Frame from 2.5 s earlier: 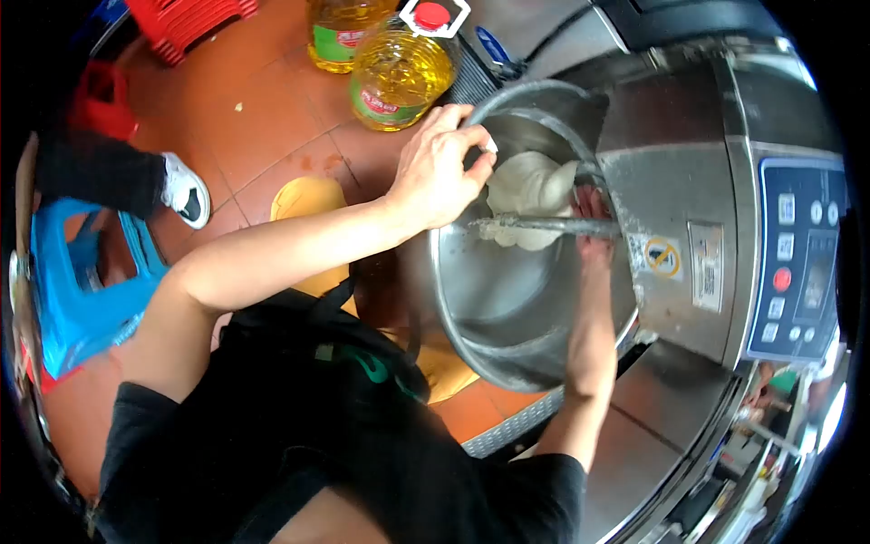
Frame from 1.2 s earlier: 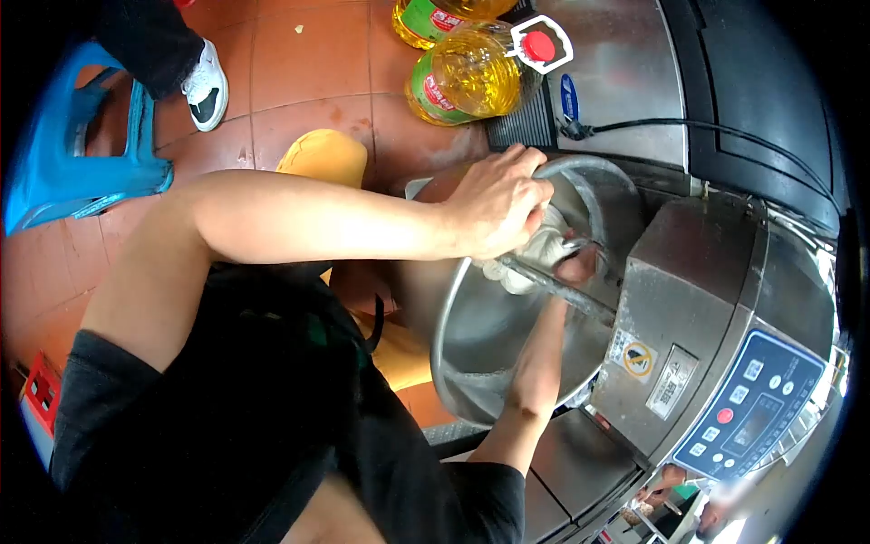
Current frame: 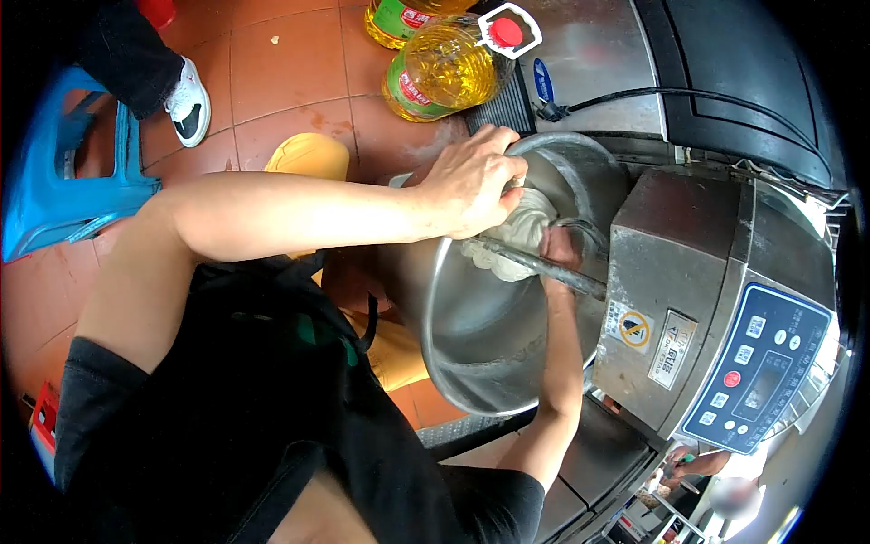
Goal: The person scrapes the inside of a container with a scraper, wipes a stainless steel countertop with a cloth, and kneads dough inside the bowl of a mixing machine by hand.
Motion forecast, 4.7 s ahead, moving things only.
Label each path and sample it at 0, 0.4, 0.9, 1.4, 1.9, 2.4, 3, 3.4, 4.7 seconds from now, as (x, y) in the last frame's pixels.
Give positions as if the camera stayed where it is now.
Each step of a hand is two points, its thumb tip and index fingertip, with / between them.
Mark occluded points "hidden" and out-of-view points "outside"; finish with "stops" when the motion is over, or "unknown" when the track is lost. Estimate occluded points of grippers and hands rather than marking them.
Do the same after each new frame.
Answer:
lump of pale dough: (517, 237) (515, 236) (510, 234) (532, 221) (520, 226) (535, 233) (528, 258) (528, 276) (517, 228)
left hand: (516, 192)/(511, 182) (516, 191)/(512, 181) (513, 192)/(514, 179) (513, 190)/(515, 176) (513, 193)/(516, 182) (514, 191)/(516, 179) (513, 182)/(506, 172) (496, 186)/(502, 174) (531, 175)/(528, 162)
right hand: (546, 227)/(557, 230) (542, 253)/(550, 244) (529, 234)/(540, 227) (476, 221)/(486, 213) (514, 232)/(514, 231) (527, 295)/(527, 295) (542, 234)/(544, 232) (551, 258)/(553, 253) (536, 262)/(541, 253)

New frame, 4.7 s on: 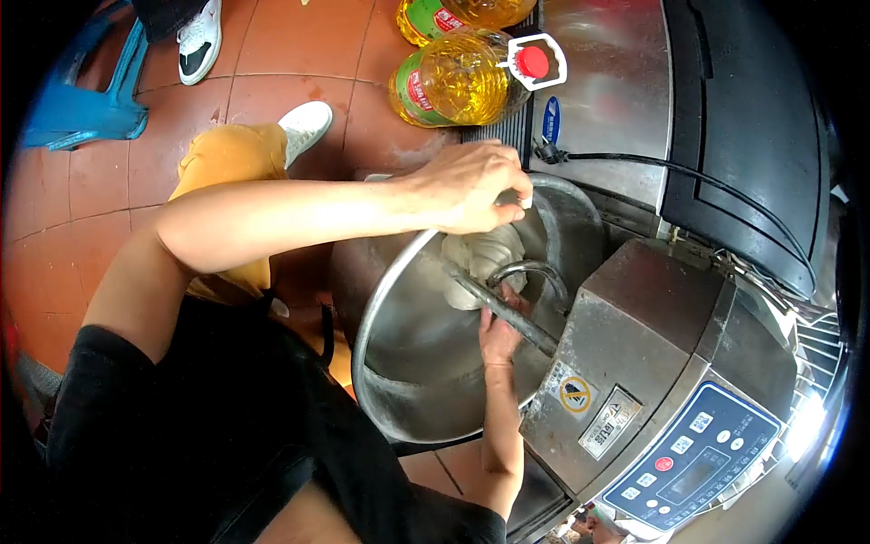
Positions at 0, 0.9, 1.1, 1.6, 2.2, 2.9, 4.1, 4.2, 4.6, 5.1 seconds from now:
lump of pale dough: (483, 264) (478, 264) (478, 264) (478, 267) (480, 262) (496, 278) (501, 257) (489, 259) (490, 255) (478, 249)
left hand: (514, 215)/(515, 200) (512, 216)/(516, 205) (509, 214)/(515, 202) (498, 219)/(503, 206) (507, 210)/(510, 202) (514, 225)/(540, 190) (488, 194)/(530, 168) stops
right hand: (491, 298)/(499, 290) (435, 312)/(458, 291) (445, 333)/(468, 307) (509, 250)/(523, 247) (513, 247)/(512, 246) (523, 277)/(530, 273) (456, 215)/(463, 219) (428, 219)/(434, 220) (501, 206)/(513, 214) (493, 216)/(499, 215)

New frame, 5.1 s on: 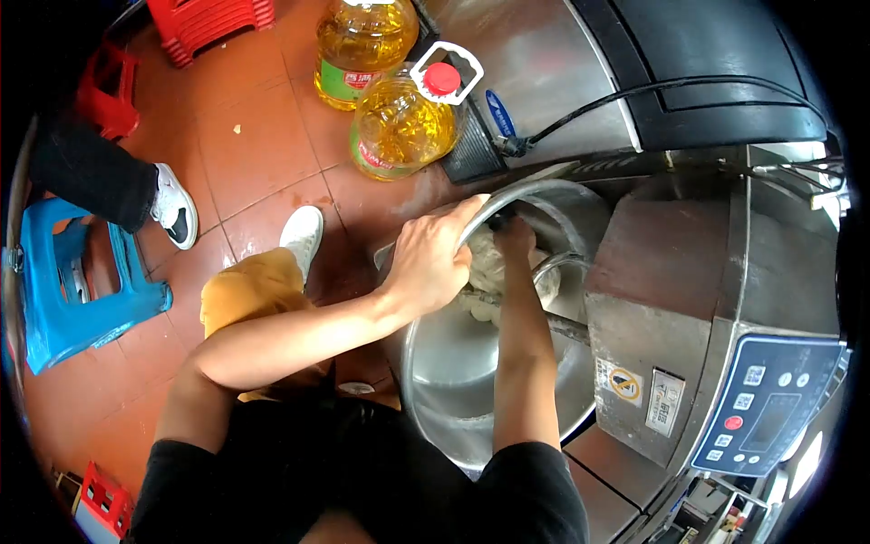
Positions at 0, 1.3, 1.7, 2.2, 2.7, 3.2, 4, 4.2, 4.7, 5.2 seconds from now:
lump of pale dough: (496, 272) (496, 278) (519, 279) (484, 275) (505, 280) (489, 280) stops
right hand: (502, 225)/(508, 221) (507, 233)/(518, 225) (451, 266)/(458, 255) (493, 225)/(512, 222) (430, 262)/(443, 255) (489, 222)/(502, 223) (518, 233)/(531, 232) (485, 238)/(501, 234) (459, 221)/(470, 210) (502, 232)/(516, 241)

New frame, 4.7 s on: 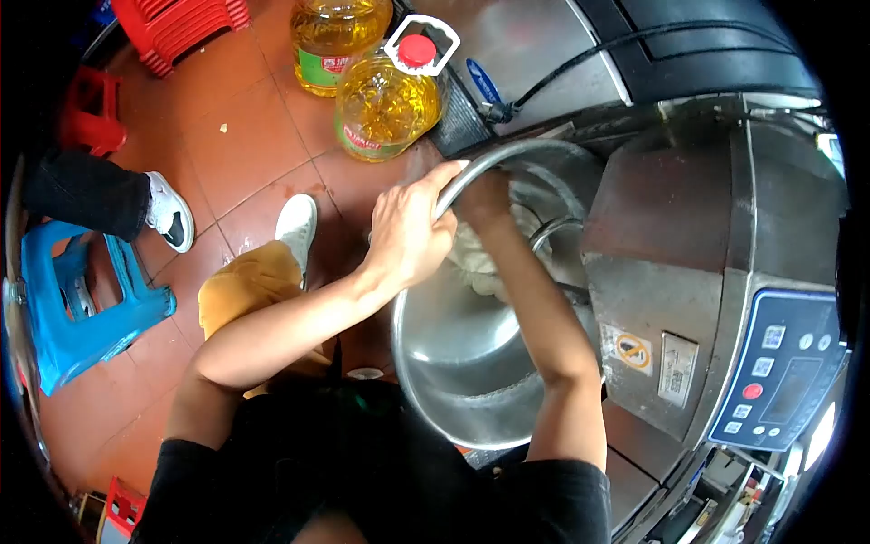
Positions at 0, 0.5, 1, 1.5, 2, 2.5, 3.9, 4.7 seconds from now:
lump of pale dough: (481, 250) (481, 251) (495, 243) (514, 274) (490, 252) (493, 255) (475, 265) (492, 266)
right hand: (450, 193)/(462, 181) (498, 202)/(514, 211) (442, 239)/(449, 227) (497, 361)/(502, 331) (524, 213)/(525, 201) (523, 213)/(519, 207) (535, 275)/(561, 256) (540, 270)/(543, 266)

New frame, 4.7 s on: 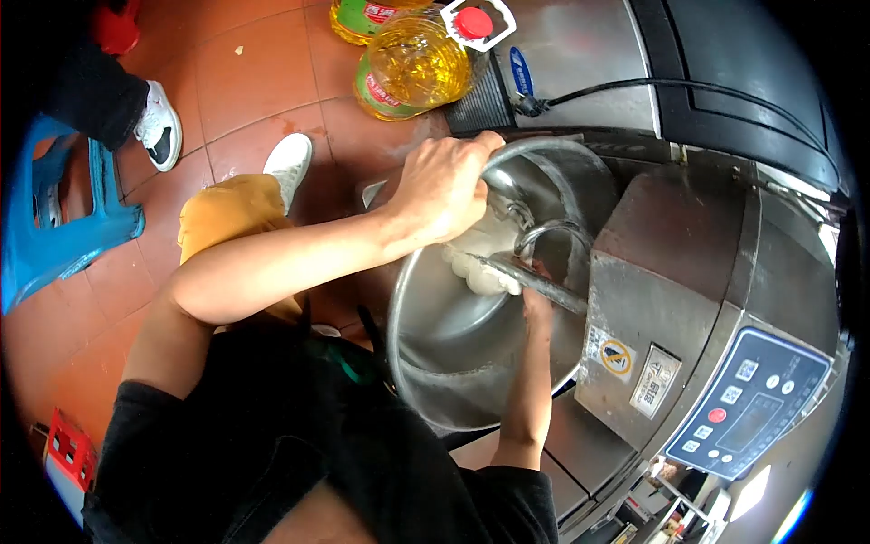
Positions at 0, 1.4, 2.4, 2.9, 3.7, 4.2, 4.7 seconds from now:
lump of pale dough: (485, 249) (546, 325) (526, 295) (538, 331) (512, 284) (512, 269) (502, 271)
left hand: (468, 177)/(497, 149) (525, 244)/(533, 224) (563, 264)/(557, 244) (587, 263)/(583, 239) (545, 245)/(544, 216) (525, 207)/(536, 194) (480, 220)/(481, 217)
right hand: (520, 265)/(523, 261) (567, 294)/(579, 283) (591, 311)/(597, 297) (533, 300)/(539, 280) (532, 232)/(548, 220) (545, 297)/(565, 289) (487, 317)/(512, 286)

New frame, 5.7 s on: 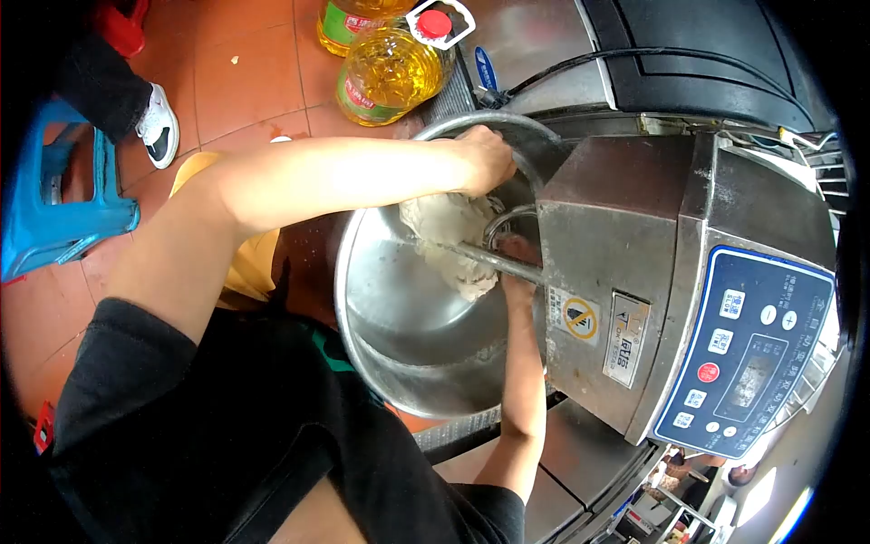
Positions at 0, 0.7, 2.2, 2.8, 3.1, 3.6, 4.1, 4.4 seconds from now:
lump of pale dough: (454, 237) (454, 239) (454, 240) (443, 250) (444, 259) (446, 274) (458, 240) (476, 233)
left hand: (487, 176)/(484, 174) (482, 176)/(484, 175) (479, 181)/(488, 178) (480, 185)/(498, 162) (480, 178)/(491, 161) (468, 178)/(469, 170) (464, 175)/(471, 168) (472, 174)/(477, 168)
right hand: (502, 248)/(504, 241) (497, 242)/(494, 240) (449, 298)/(491, 273) (489, 167)/(503, 169) (483, 175)/(498, 175) (481, 180)/(498, 178) (386, 217)/(416, 190) (430, 298)/(448, 284)

